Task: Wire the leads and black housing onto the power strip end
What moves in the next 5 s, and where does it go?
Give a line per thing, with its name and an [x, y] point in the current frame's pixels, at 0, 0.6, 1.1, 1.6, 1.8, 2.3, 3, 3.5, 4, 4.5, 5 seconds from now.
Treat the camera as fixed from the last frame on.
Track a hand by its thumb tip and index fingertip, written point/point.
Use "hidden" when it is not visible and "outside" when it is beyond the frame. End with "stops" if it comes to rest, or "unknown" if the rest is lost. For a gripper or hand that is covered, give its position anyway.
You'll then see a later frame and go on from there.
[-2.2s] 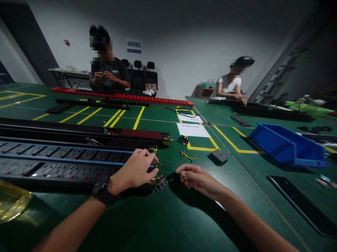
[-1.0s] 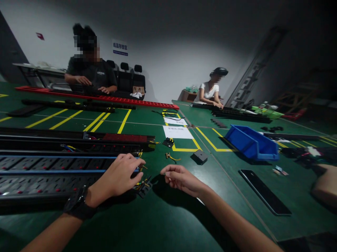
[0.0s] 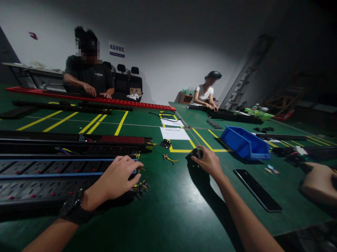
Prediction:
black plastic housing: [196, 154] [170, 171] [166, 175] [166, 176] [166, 176] [165, 173] [170, 172] [165, 171] [154, 174] [149, 174] [161, 167]
right hand: [193, 155]/[197, 147] [168, 179]/[166, 167] [160, 183]/[159, 171] [161, 181]/[159, 171] [161, 181]/[159, 171] [160, 181]/[159, 169] [165, 178]/[167, 166] [158, 181]/[158, 162] [161, 180]/[158, 169] [162, 179]/[154, 173] [165, 173]/[162, 173]

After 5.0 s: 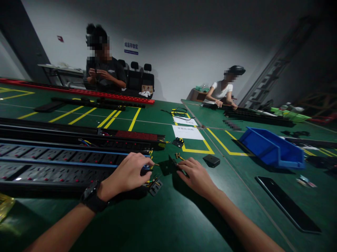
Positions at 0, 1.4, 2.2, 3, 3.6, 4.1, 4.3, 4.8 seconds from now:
black plastic housing: [173, 165] [154, 165] [156, 167] stops
left hand: [149, 171]/[153, 167] [148, 173]/[150, 170] [148, 171]/[149, 170] [149, 170]/[146, 171] [156, 177]/[157, 174] [163, 184]/[162, 184] [158, 161]/[156, 162] [148, 145]/[146, 147]
right hand: [178, 171]/[174, 171] [163, 182]/[154, 172] [173, 169]/[169, 170] [178, 160]/[175, 156] [170, 175]/[166, 175] [167, 184]/[167, 188] [175, 171]/[174, 173] [174, 167]/[171, 168]

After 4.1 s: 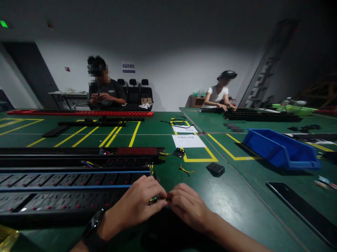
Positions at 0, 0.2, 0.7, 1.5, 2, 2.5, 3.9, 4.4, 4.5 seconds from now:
black plastic housing: [215, 169] [215, 169] [215, 169] [215, 169] [215, 169] [215, 169] [210, 164] [187, 168] [178, 173]
left hand: [165, 202]/[165, 201] [158, 176]/[157, 177] [149, 159]/[148, 162] [153, 161]/[151, 162] [153, 161]/[153, 162] [154, 161]/[151, 162] [152, 161]/[149, 165] stops
right hand: [169, 201]/[169, 206] [177, 186]/[177, 187] [176, 181]/[173, 182] [176, 181]/[173, 185] [176, 181]/[174, 186] [176, 180]/[176, 188] [208, 165]/[208, 160] [191, 163]/[189, 161] [184, 170]/[181, 169]

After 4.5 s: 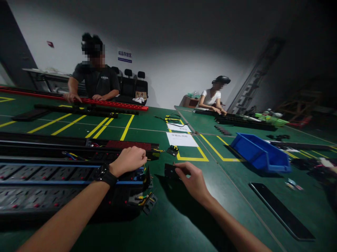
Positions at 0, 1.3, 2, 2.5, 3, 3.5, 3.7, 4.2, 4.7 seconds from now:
black plastic housing: [172, 172] [150, 164] [148, 165] stops
right hand: [177, 168]/[175, 168] [155, 168]/[149, 160] [159, 172]/[146, 159] [163, 167]/[156, 168] [162, 173]/[155, 178] stops

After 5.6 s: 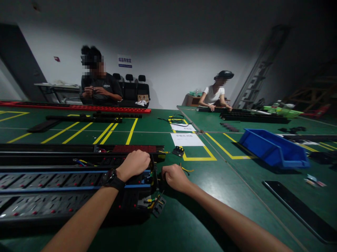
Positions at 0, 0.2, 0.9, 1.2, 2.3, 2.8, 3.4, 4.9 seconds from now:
short yellow wire lead: [187, 170] [187, 170] [187, 170] [187, 170] [187, 170] [187, 170] [187, 170] [164, 153]
left hand: [146, 157]/[145, 164] [146, 157]/[145, 164] [147, 158]/[146, 164] [146, 158]/[146, 165] [143, 154]/[150, 148] [147, 154]/[152, 147] [147, 155]/[151, 146] [146, 153]/[148, 151]
right hand: [169, 175]/[162, 180] [169, 176]/[161, 180] [169, 175]/[161, 180] [169, 175]/[161, 180] [168, 175]/[161, 180] [168, 175]/[161, 179] [169, 175]/[162, 179] [169, 157]/[171, 157]

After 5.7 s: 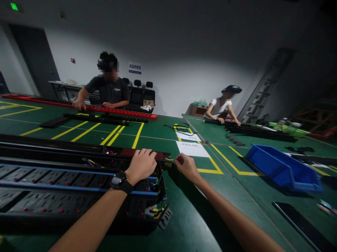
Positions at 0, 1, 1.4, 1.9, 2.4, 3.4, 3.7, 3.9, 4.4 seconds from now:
short yellow wire lead: [170, 160] [175, 165] [175, 165] [175, 165] [175, 165] hidden hidden hidden hidden
black module with yellow wires: hidden [186, 159] [186, 157] [181, 159] [180, 160] [177, 163] stops
right hand: [177, 161]/[176, 161] [185, 162]/[184, 157] [186, 162]/[188, 166] [182, 162]/[185, 168] [181, 163]/[184, 169] [176, 165]/[179, 169] [176, 165]/[179, 168] [176, 165]/[177, 161] [175, 165]/[174, 163]

